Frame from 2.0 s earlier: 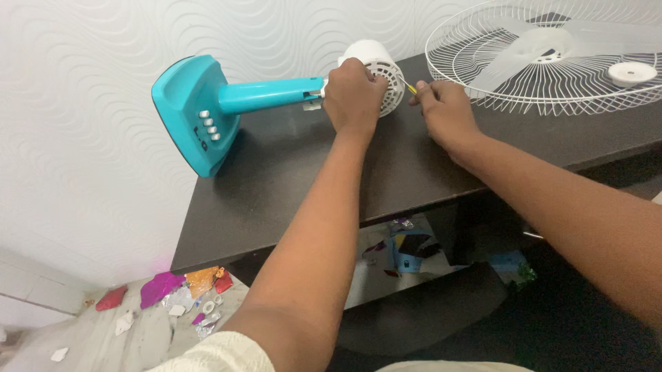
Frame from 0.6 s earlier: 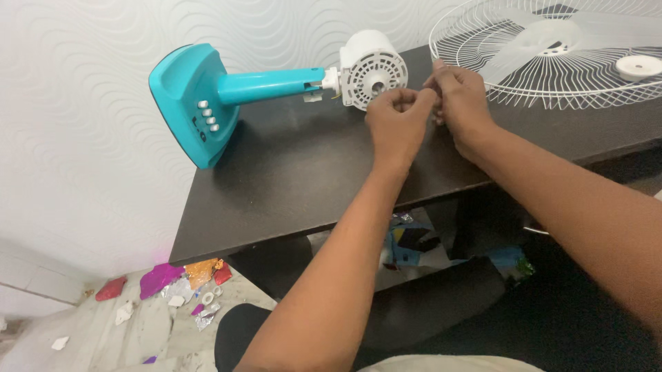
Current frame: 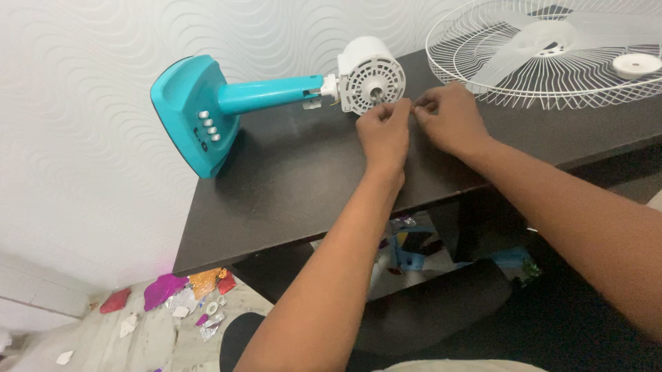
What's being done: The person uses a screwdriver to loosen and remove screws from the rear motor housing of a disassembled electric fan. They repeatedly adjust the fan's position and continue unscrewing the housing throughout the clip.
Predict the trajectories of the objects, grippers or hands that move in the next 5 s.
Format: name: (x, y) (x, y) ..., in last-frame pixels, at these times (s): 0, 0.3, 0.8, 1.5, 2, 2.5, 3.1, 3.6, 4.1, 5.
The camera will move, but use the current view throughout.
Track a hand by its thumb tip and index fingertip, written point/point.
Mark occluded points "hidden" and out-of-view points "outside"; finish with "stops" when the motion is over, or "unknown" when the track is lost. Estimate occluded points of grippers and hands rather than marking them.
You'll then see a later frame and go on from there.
small yellow-handled screwdriver: (426, 124) (425, 128) (425, 128) (425, 128) (425, 128) (410, 115) (410, 114) (414, 114) (402, 108) (396, 110)
tiny metal screw: (413, 105) (405, 98) (420, 93) (458, 81) hidden hidden hidden hidden hidden hidden
left hand: (406, 102)/(409, 112) (410, 101)/(414, 112) (421, 95)/(427, 103) (448, 120)/(444, 114) (448, 120)/(445, 114) (403, 136)/(388, 138) (342, 120)/(333, 80) (354, 123)/(350, 62) (359, 117)/(340, 58) (358, 116)/(341, 63)
right hand: (416, 109)/(420, 103) (411, 94)/(409, 104) (428, 93)/(426, 91) (463, 81)/(459, 75) (464, 83)/(456, 79) (407, 121)/(418, 106) (420, 113)/(417, 109) (410, 120)/(416, 112) (411, 106)/(414, 109) (404, 113)/(407, 111)

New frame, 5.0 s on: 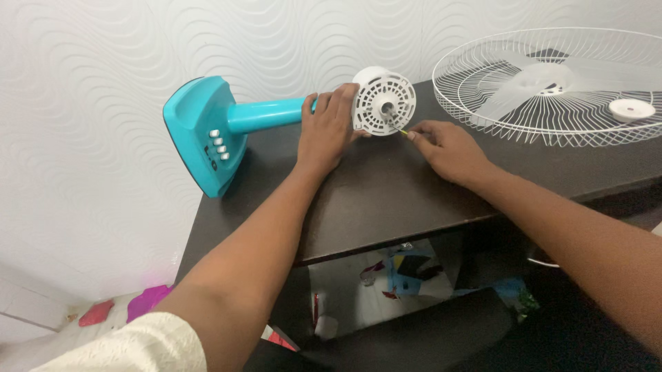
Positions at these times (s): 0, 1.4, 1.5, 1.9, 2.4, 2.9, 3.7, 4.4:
small yellow-handled screwdriver: (405, 133) (403, 128) (404, 127) (404, 127) (404, 129) (406, 129) (419, 129) (413, 130)

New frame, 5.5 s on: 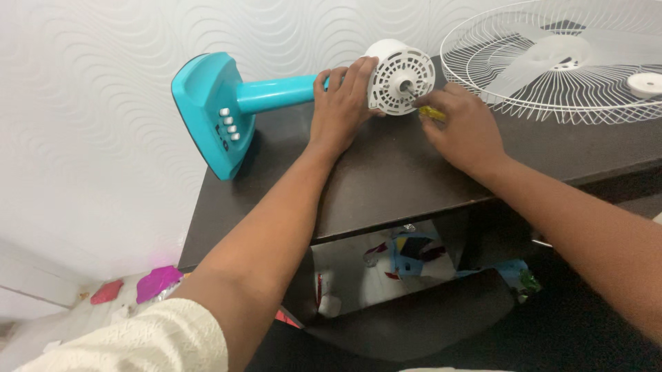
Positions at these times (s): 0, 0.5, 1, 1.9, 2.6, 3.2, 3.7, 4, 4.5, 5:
right hand: (421, 117)/(420, 104) (421, 118)/(420, 107) (420, 118)/(418, 109) (422, 112)/(421, 100) (416, 116)/(419, 106) (423, 112)/(434, 111) (420, 112)/(428, 110) (422, 119)/(420, 109) (421, 116)/(420, 106) (419, 116)/(422, 104)

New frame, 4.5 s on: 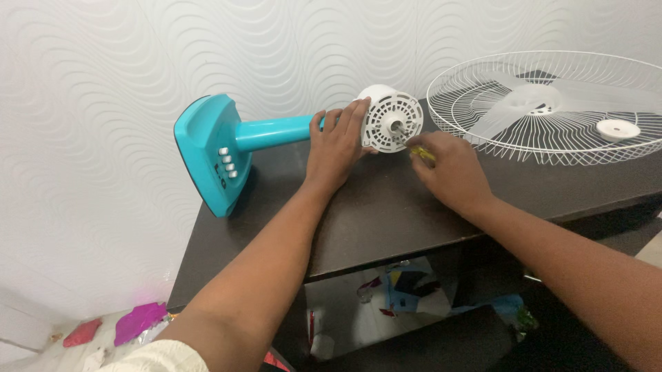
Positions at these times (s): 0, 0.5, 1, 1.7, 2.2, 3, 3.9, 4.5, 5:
small yellow-handled screwdriver: (416, 150) (413, 148) (416, 148) (420, 148) (420, 149) (419, 147) (420, 136) (415, 138) (414, 142)
right hand: (411, 154)/(409, 144) (408, 154)/(411, 142) (408, 153)/(409, 143) (411, 148)/(413, 142) (411, 148)/(413, 141) (409, 150)/(417, 140) (415, 141)/(415, 131) (409, 144)/(412, 137) (410, 146)/(412, 138)

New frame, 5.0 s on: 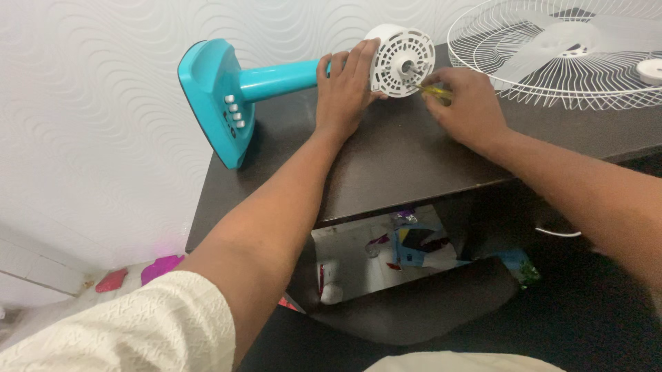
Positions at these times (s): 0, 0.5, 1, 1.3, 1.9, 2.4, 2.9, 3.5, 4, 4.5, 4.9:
right hand: (424, 93)/(426, 85) (426, 90)/(431, 85) (429, 80)/(433, 77) (428, 80)/(433, 76) (425, 86)/(433, 84) (427, 95)/(427, 84) stops

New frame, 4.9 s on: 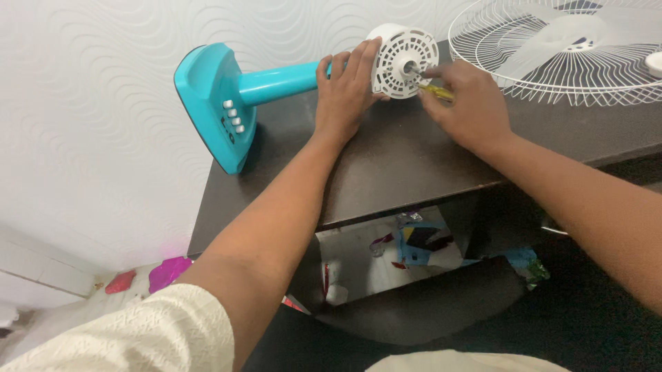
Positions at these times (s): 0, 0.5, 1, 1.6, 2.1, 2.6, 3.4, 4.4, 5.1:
small yellow-handled screwdriver: (430, 89) (431, 90) (428, 96) (417, 77) (416, 78) (415, 77) (415, 73) stops
right hand: (423, 93)/(429, 78) (423, 94)/(429, 79) (436, 104)/(432, 80) (404, 83)/(415, 73) (406, 83)/(418, 78) stops

